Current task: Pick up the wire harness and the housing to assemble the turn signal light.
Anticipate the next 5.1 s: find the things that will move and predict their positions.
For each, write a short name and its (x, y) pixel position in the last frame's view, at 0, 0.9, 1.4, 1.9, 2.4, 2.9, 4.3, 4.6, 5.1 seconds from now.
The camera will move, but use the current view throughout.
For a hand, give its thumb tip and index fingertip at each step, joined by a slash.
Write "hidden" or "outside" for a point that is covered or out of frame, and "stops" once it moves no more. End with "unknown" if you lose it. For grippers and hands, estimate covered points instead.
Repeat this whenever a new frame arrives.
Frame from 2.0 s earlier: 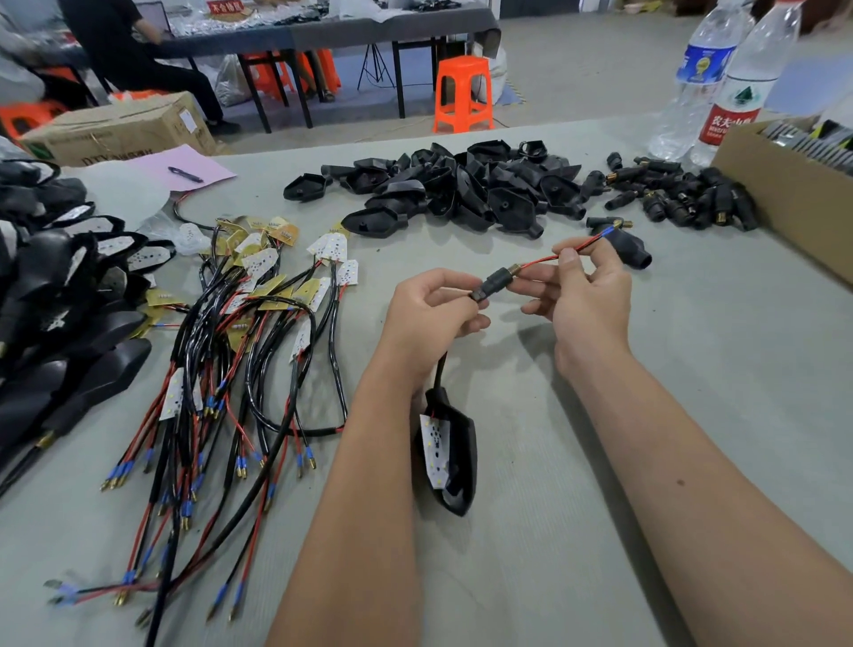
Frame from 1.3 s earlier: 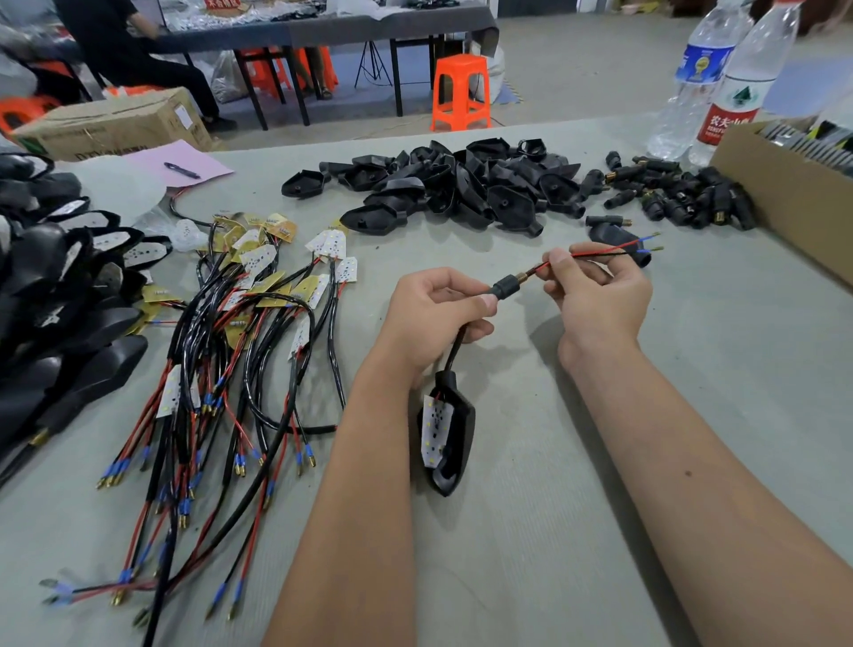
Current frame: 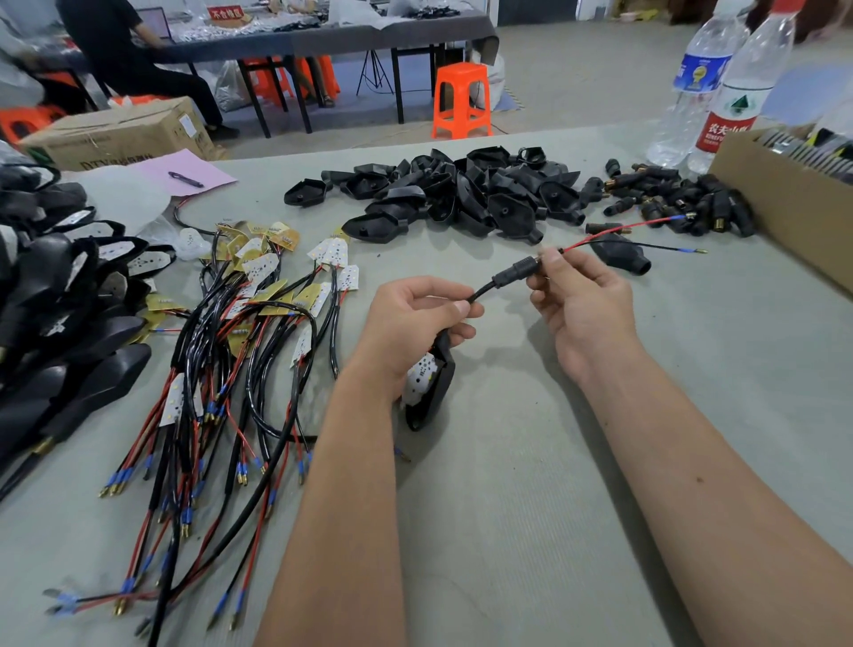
black turn signal light with white LED board, stem and wires: (426, 383) (427, 337) (426, 317) (436, 331) (430, 317) (433, 316) (440, 321) (448, 322) (456, 299)
left hand: (458, 312)/(466, 302) (454, 309)/(444, 306) (458, 309)/(441, 296) (466, 325)/(449, 305) (452, 326)/(440, 301) (453, 315)/(451, 294) (461, 312)/(463, 296) (469, 309)/(469, 295) (470, 298)/(450, 278)
right hand: (540, 255)/(544, 258) (602, 255)/(583, 259) (525, 256)/(521, 254) (562, 253)/(559, 260) (537, 255)/(544, 261) (525, 256)/(532, 256) (512, 268)/(503, 273) (502, 274)/(496, 279) (521, 264)/(515, 270)

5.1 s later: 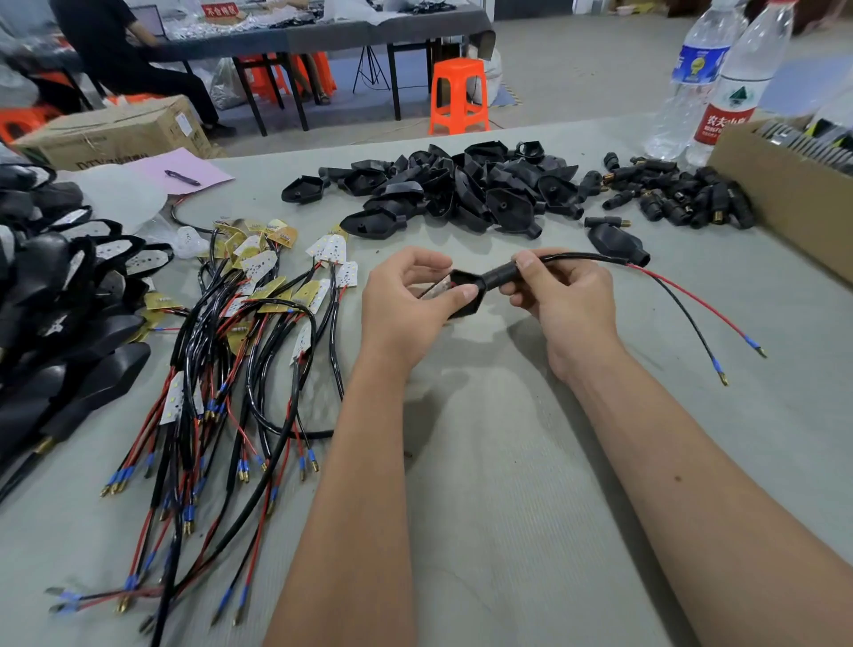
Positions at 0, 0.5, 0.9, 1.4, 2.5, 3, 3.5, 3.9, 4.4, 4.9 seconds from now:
black turn signal light with white LED board, stem and wires: (456, 293) (458, 281) (461, 279) (455, 270) (449, 276) (447, 278) (456, 277) (460, 283) (452, 287) (446, 293)
left hand: (470, 292)/(449, 273) (448, 269)/(445, 271) (448, 264)/(449, 268) (428, 280)/(416, 275) (426, 275)/(419, 276) (427, 278)/(420, 280) (442, 279)/(414, 271) (439, 291)/(437, 288) (431, 293)/(428, 290) (420, 285)/(421, 281)
right hand: (521, 257)/(515, 264) (537, 255)/(532, 259) (541, 248)/(535, 251) (545, 247)/(538, 251) (550, 247)/(536, 257) (539, 249)/(532, 259) (535, 245)/(534, 255) (536, 246)/(534, 259) (539, 253)/(532, 265) (511, 251)/(518, 277)

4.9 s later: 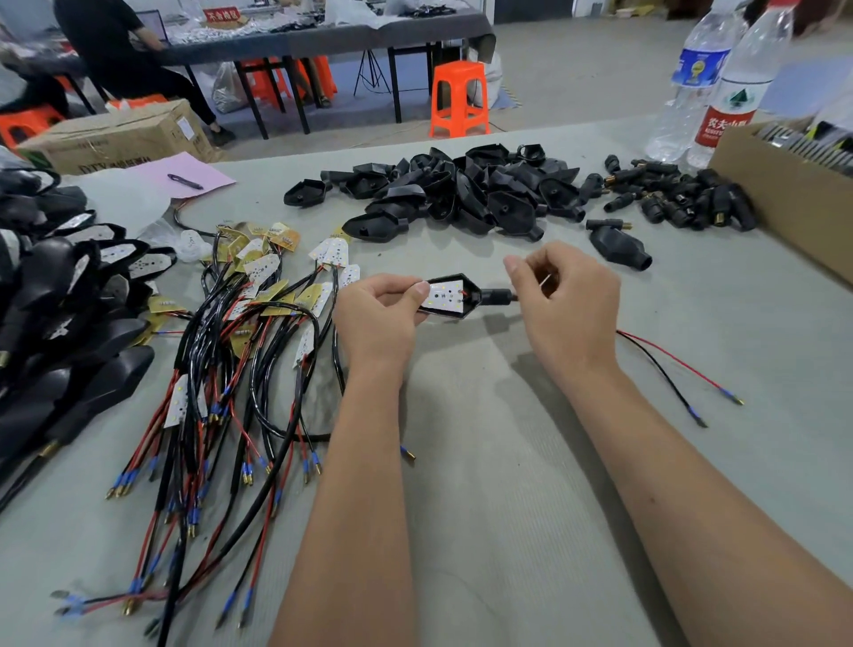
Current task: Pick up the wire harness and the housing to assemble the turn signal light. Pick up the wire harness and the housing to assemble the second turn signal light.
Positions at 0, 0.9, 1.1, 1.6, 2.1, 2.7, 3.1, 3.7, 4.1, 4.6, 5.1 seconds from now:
black turn signal light with white LED board, stem and wires: (448, 296) (547, 216) (399, 232) outside outside outside outside hidden hidden hidden hidden
red and black wire harness with LED board: (333, 347) (333, 347) (333, 347) (333, 347) (333, 347) (329, 322) (358, 359) (530, 307) (667, 307) (664, 279) (630, 279)
black plastic turn signal housing: (620, 247) (620, 247) (620, 247) (620, 247) (620, 247) (620, 247) (620, 247) (620, 247) (620, 247) (557, 265) (394, 287)
left hand: (422, 288)/(423, 285) (453, 328)/(463, 344) (324, 341)/(332, 373) outside outside (297, 310)/(286, 327) (289, 322)/(281, 321) (439, 300)/(442, 285) (613, 277)/(636, 236) (562, 284)/(569, 254) (382, 283)/(392, 286)
right hand: (513, 255)/(519, 280) (501, 245)/(508, 266) (358, 268)/(391, 278) outside (54, 254)/(63, 264) (320, 317)/(327, 329) (362, 322)/(362, 319) (496, 231)/(506, 270) (640, 265)/(636, 250) (683, 244)/(632, 270) (555, 271)/(565, 278)

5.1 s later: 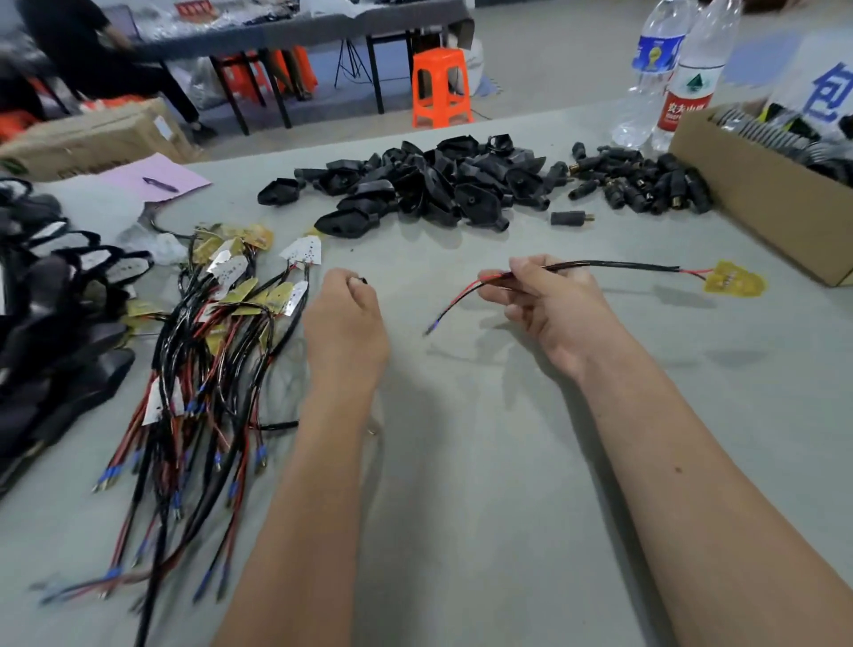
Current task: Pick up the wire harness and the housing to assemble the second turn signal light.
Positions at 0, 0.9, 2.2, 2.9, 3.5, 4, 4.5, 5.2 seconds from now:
red and black wire harness with LED board: (573, 265) (549, 270) (561, 266) (506, 288) (493, 275) (463, 291) (449, 308) (385, 319)
black plastic turn signal housing: (357, 283) (418, 287) (452, 284) (415, 268) (444, 285) (434, 298) (424, 300) (444, 307)
left hand: (345, 279)/(357, 281) (434, 306)/(429, 291) (446, 305)/(433, 297) (387, 285)/(381, 290) (413, 288)/(403, 297) (422, 313)/(407, 303) (396, 326)/(400, 301) (384, 326)/(379, 313)
right hand: (509, 261)/(518, 267) (450, 296)/(451, 280) (451, 281)/(452, 296) (493, 264)/(475, 305) (502, 271)/(518, 279) (458, 287)/(458, 293) (485, 311)/(488, 310) (511, 277)/(525, 288)

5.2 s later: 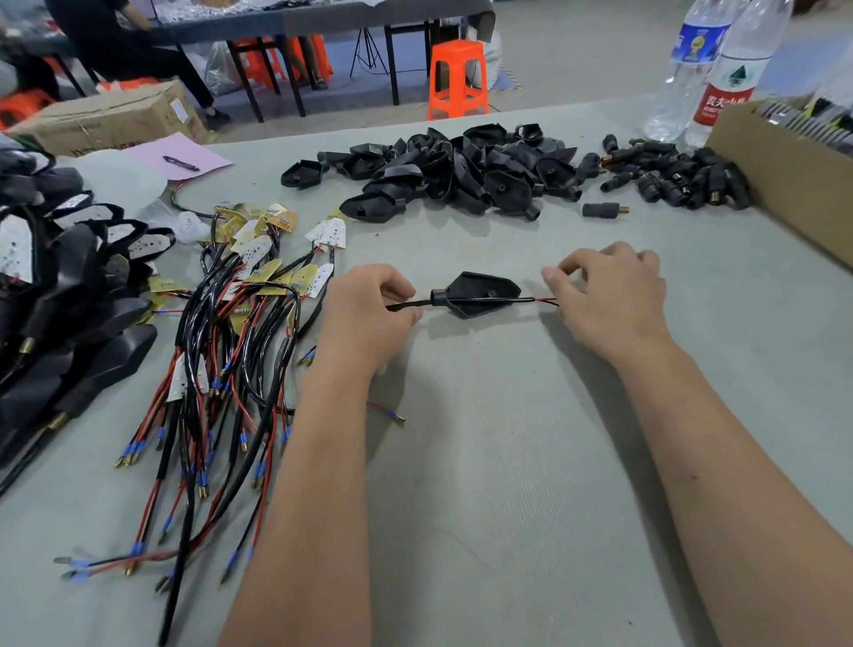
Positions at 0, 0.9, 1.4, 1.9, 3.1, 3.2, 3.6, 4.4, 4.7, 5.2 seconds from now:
red and black wire harness with LED board: (416, 303) (411, 301) (410, 300) (392, 296) (419, 302) (420, 303) (393, 319) (397, 324) (400, 312) (417, 300)
black plastic turn signal housing: (477, 293) (479, 294) (480, 289) (477, 286) (485, 292) (487, 296) (503, 288) (511, 275) (514, 270) (528, 268)
left hand: (415, 310)/(410, 297) (417, 310)/(422, 300) (411, 307)/(419, 298) (388, 301)/(390, 304) (451, 307)/(451, 285) (450, 309)/(452, 284) (475, 309)/(475, 289) (479, 300)/(482, 278) (478, 293)/(476, 266) (453, 296)/(455, 292)
right hand: (547, 265)/(559, 278) (562, 247)/(563, 263) (558, 271)/(555, 265) (556, 278)/(555, 257) (546, 259)/(531, 257) (545, 256)/(532, 253) (521, 265)/(528, 266) (522, 258)/(536, 254) (526, 258)/(518, 260) (544, 260)/(539, 254)

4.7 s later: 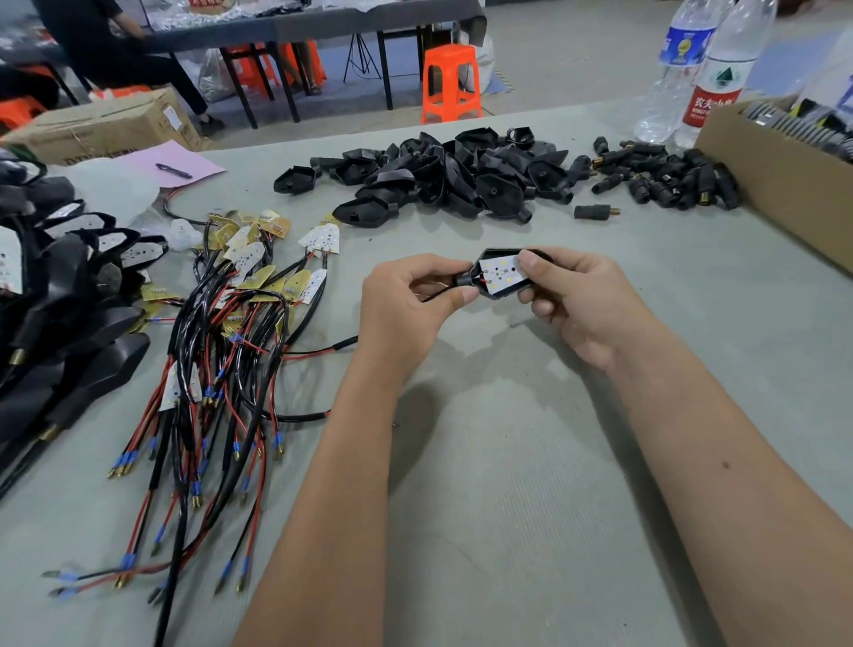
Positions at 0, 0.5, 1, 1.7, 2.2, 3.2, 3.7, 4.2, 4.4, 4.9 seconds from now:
red and black wire harness with LED board: (393, 317) (410, 305) (419, 307) (370, 348) (393, 323) (427, 295) (444, 345) (454, 305) (456, 298) (437, 296)
black plastic turn signal housing: (507, 273) (520, 272) (523, 272) (491, 298) (510, 285) (563, 291) (542, 367) (479, 421) (469, 425) (474, 458)
left hand: (471, 297)/(469, 270) (446, 300)/(448, 296) (460, 299)/(459, 288) (471, 300)/(474, 298) (454, 302)/(455, 305) (369, 283)/(399, 281) (468, 288)/(490, 291) (496, 260)/(508, 270) (495, 261)/(516, 264) (481, 244)/(497, 249)
right hand: (518, 261)/(510, 263) (535, 263)/(531, 257) (530, 259)/(537, 253) (496, 288)/(493, 282) (516, 279)/(518, 275) (573, 284)/(585, 289) (548, 362)/(566, 357) (516, 357)/(564, 379) (580, 234)/(600, 258) (588, 228)/(582, 213)

